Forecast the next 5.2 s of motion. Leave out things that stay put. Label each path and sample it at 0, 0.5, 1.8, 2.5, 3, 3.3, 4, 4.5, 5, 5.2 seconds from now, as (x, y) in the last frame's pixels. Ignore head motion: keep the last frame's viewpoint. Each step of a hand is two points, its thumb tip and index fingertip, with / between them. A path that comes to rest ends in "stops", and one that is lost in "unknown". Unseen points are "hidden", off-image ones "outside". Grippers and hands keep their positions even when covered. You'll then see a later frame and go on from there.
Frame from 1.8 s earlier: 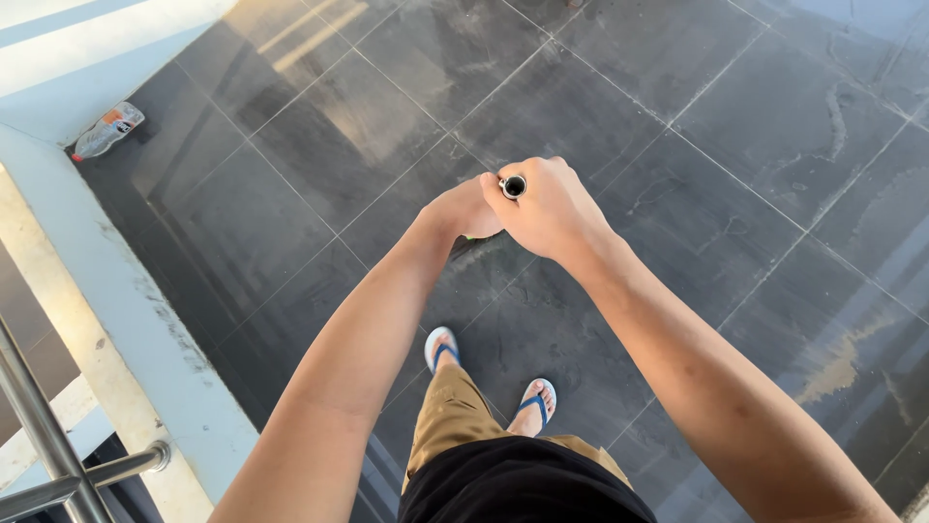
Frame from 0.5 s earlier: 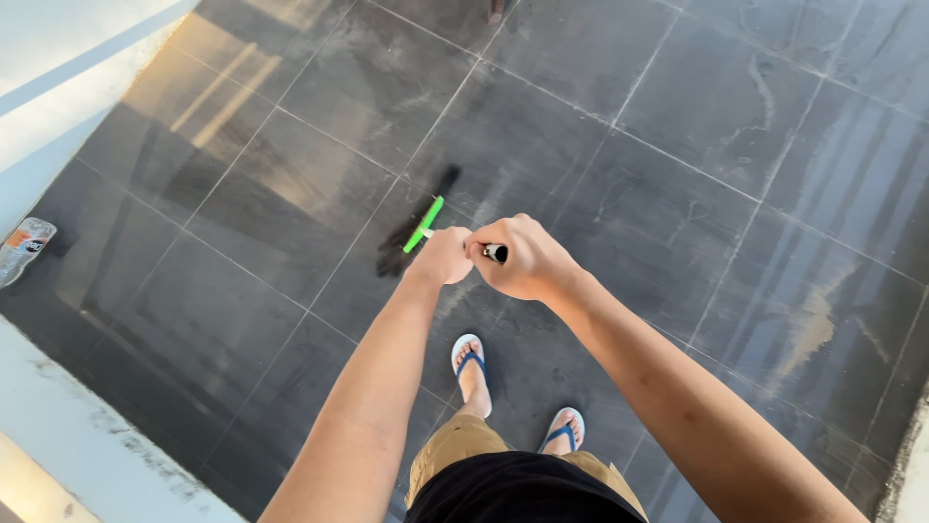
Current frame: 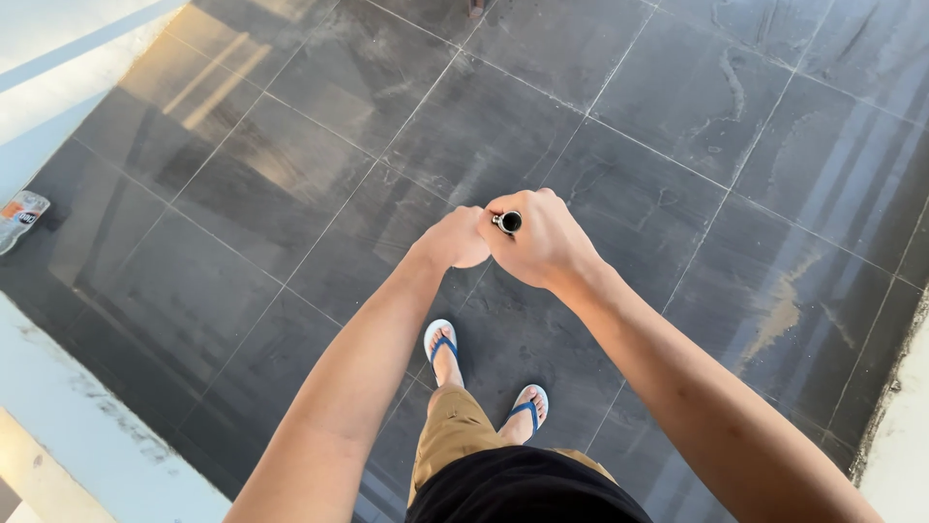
green broom with black bristles and metal handle: (496, 221) (502, 256) (297, 292) (448, 284) (447, 300) (424, 315) (530, 255) (501, 245) (556, 211) (510, 237)
left hand: (493, 236)/(491, 241) (497, 268)/(496, 264) (340, 300)/(334, 294) (468, 281)/(465, 282) (466, 277)/(452, 296) (460, 298)/(438, 304) (553, 241)/(528, 257) (516, 247)/(502, 252) (535, 232)/(530, 241) (493, 248)/(489, 255)
right hand: (489, 219)/(504, 237) (495, 256)/(510, 270) (278, 315)/(287, 314) (447, 291)/(460, 299) (467, 288)/(459, 291) (457, 299)/(440, 307) (569, 212)/(592, 235) (558, 234)/(568, 236) (562, 212)/(581, 223) (518, 242)/(529, 248)

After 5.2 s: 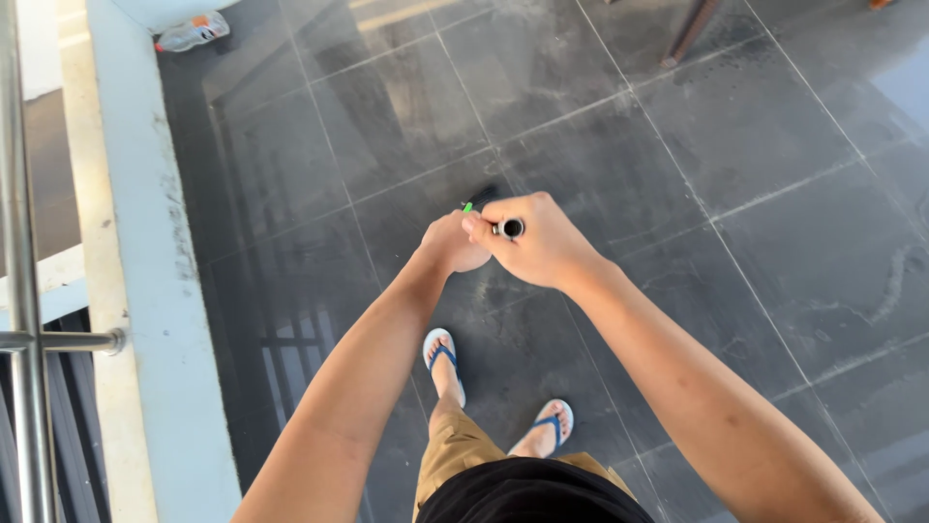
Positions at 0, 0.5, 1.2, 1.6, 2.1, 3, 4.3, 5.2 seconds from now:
green broom with black bristles and metal handle: (491, 230) (364, 193) (446, 142) (450, 143) (501, 174) (527, 261) (451, 230) (393, 228)
left hand: (485, 239)/(482, 245) (392, 220)/(395, 219) (458, 165)/(452, 174) (472, 181)/(476, 178) (507, 209)/(510, 199) (535, 282)/(539, 284) (474, 251)/(468, 245) (440, 257)/(437, 271)
right hand: (467, 222)/(483, 237) (346, 195)/(372, 206) (397, 107)/(411, 134) (434, 141)/(451, 160) (470, 143)/(480, 172) (502, 245)/(528, 268) (395, 203)/(405, 231) (379, 230)/(391, 260)

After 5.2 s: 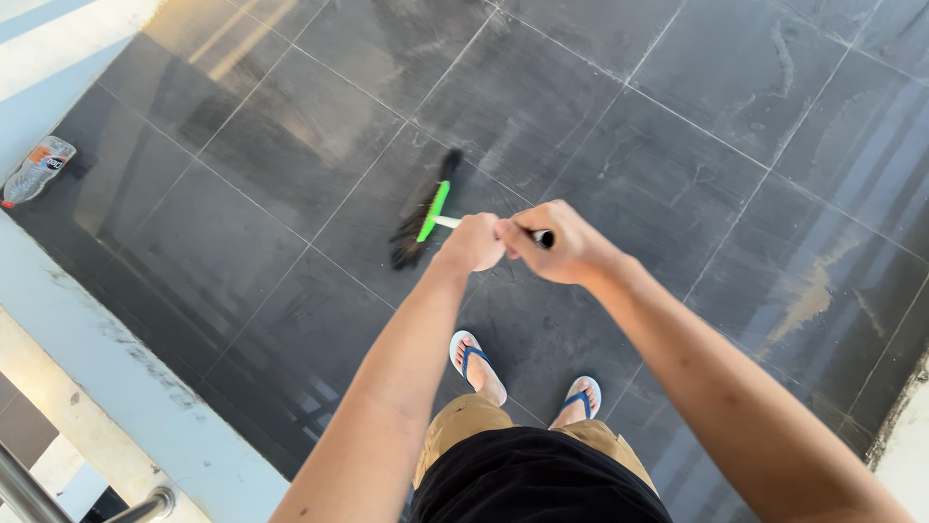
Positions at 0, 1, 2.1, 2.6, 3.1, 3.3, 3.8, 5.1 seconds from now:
green broom with black bristles and metal handle: (469, 227) (651, 247) (574, 255) (409, 254) (470, 280) (514, 300) (614, 308) (571, 322)
left hand: (507, 236)/(508, 251) (643, 241)/(632, 248) (582, 247)/(577, 249) (436, 261)/(434, 261) (488, 276)/(490, 279) (535, 292)/(530, 295) (601, 307)/(590, 308) (559, 306)/(548, 304)
right hand: (499, 227)/(515, 252) (717, 239)/(732, 272) (620, 257)/(640, 281) (422, 272)/(430, 279) (467, 281)/(513, 300) (519, 300)/(568, 323) (635, 288)/(663, 333) (632, 324)/(663, 350)

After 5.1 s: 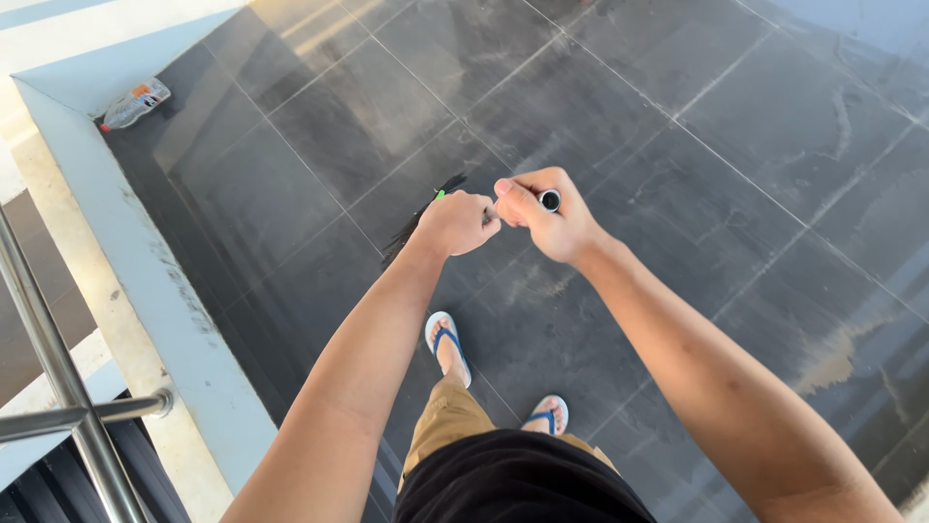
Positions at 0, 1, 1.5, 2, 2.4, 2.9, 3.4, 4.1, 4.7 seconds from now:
green broom with black bristles and metal handle: (483, 215) (424, 75) (464, 45) (491, 65) (503, 51) (408, 25) (397, 39) (568, 150) (577, 189)
left hand: (492, 221)/(486, 223) (451, 104)/(455, 109) (479, 76)/(468, 86) (504, 95)/(500, 103) (520, 80)/(511, 89) (435, 54)/(433, 66) (422, 73)/(423, 86) (591, 179)/(582, 184) (584, 207)/(575, 208)
right hand: (502, 183)/(530, 218) (413, 11)/(427, 49) outside/(447, 19) outside/(504, 44) outside/(508, 14) outside/(412, 11) outside/(406, 21) (598, 83)/(605, 134) (604, 123)/(618, 179)

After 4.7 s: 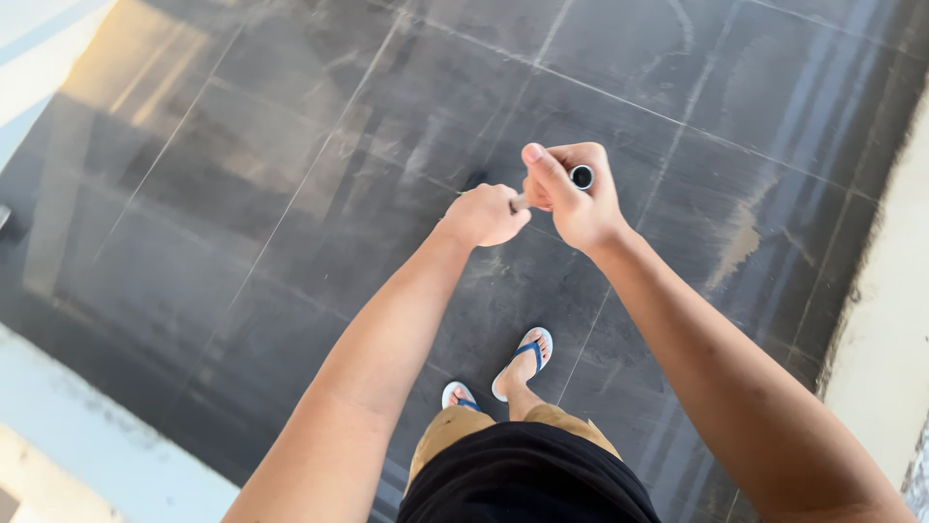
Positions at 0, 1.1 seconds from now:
green broom with black bristles and metal handle: (517, 205) (483, 230)
left hand: (525, 213)/(516, 214) (509, 218)/(497, 229)
right hand: (530, 149)/(559, 197) (487, 163)/(533, 188)

